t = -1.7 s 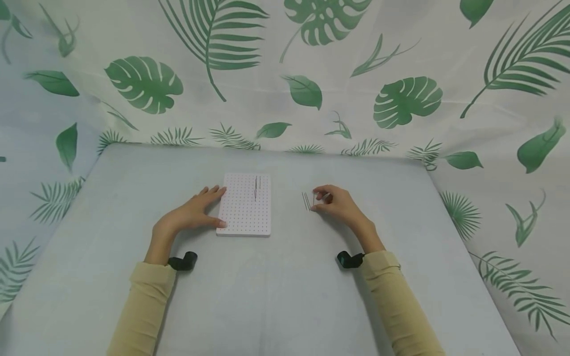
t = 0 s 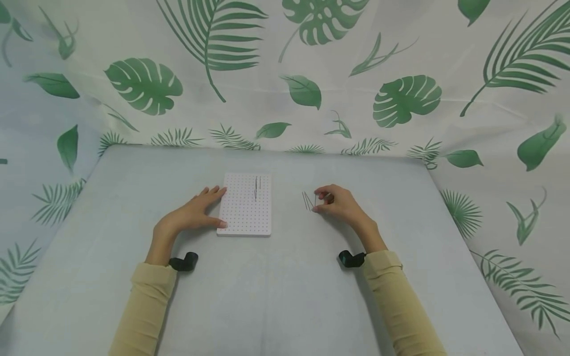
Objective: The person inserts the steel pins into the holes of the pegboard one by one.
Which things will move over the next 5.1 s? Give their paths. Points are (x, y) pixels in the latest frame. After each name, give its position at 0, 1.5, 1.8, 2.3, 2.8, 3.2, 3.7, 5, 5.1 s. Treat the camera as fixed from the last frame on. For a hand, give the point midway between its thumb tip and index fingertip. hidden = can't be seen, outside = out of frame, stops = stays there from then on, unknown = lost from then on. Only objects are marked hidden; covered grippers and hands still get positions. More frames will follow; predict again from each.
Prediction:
thin steel pin: (315, 199) (313, 193) (312, 192) (306, 191) (297, 190) (290, 189) (284, 187) (270, 182) (270, 183)
right hand: (324, 201) (321, 192) (319, 191) (314, 190) (305, 188) (299, 186) (292, 185) (280, 181) (279, 181)

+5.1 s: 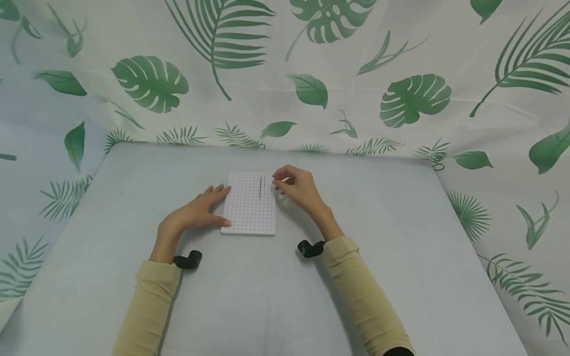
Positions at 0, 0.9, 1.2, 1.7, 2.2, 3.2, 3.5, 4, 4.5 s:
right hand: (284, 180) (280, 180) (277, 180) (275, 184) (276, 185) (292, 191) (297, 194) (307, 193) (310, 195)

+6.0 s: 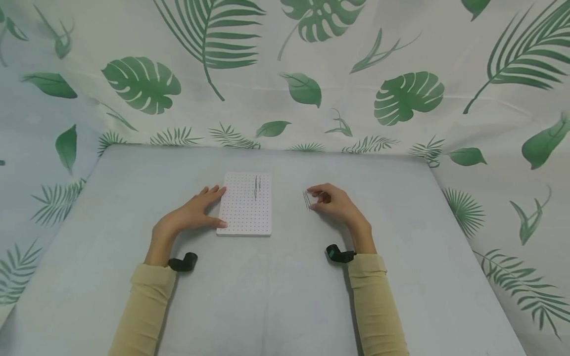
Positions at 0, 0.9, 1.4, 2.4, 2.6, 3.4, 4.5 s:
thin steel pin: (309, 198) (312, 197) (314, 195) (312, 191) (311, 192) (305, 188) (284, 186)
right hand: (319, 199) (322, 198) (324, 194) (322, 188) (321, 189) (314, 186) (294, 184)

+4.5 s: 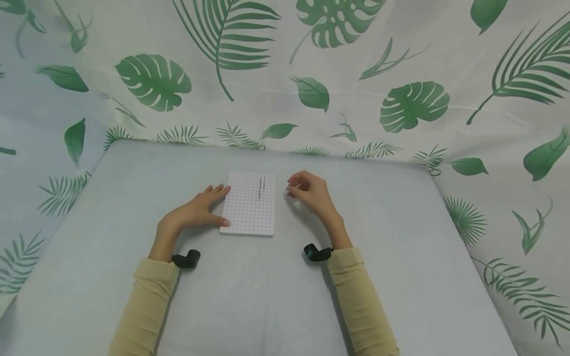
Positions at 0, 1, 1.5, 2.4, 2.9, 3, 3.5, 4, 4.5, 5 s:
thin steel pin: (289, 188) (272, 187) (266, 187) stops
right hand: (298, 186) (283, 185) (278, 186) (277, 189) (285, 189) (287, 190) (297, 189) (305, 192) (312, 197) (316, 201)

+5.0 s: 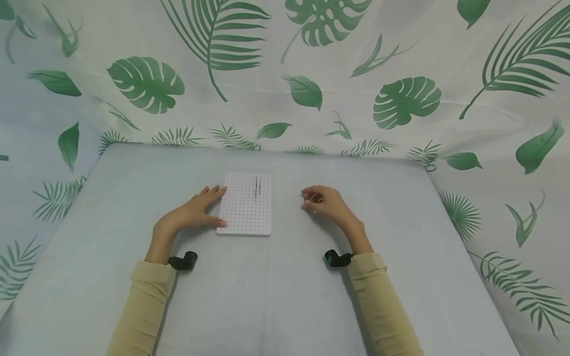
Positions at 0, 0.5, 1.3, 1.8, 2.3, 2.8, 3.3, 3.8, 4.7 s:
thin steel pin: hidden (305, 203) (304, 199) (306, 198) (307, 195) (302, 194) (293, 193) (283, 190) (270, 189)
right hand: (312, 199) (313, 203) (311, 199) (314, 199) (316, 194) (311, 191) (303, 190) (293, 187) (280, 188)

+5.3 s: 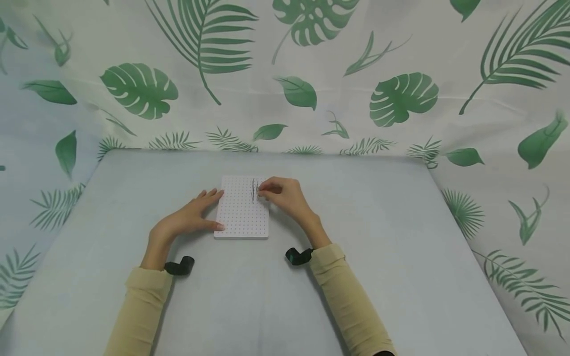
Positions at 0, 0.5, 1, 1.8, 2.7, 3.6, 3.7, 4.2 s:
right hand: (269, 192) (267, 193) (271, 195) (293, 198) (314, 202) stops

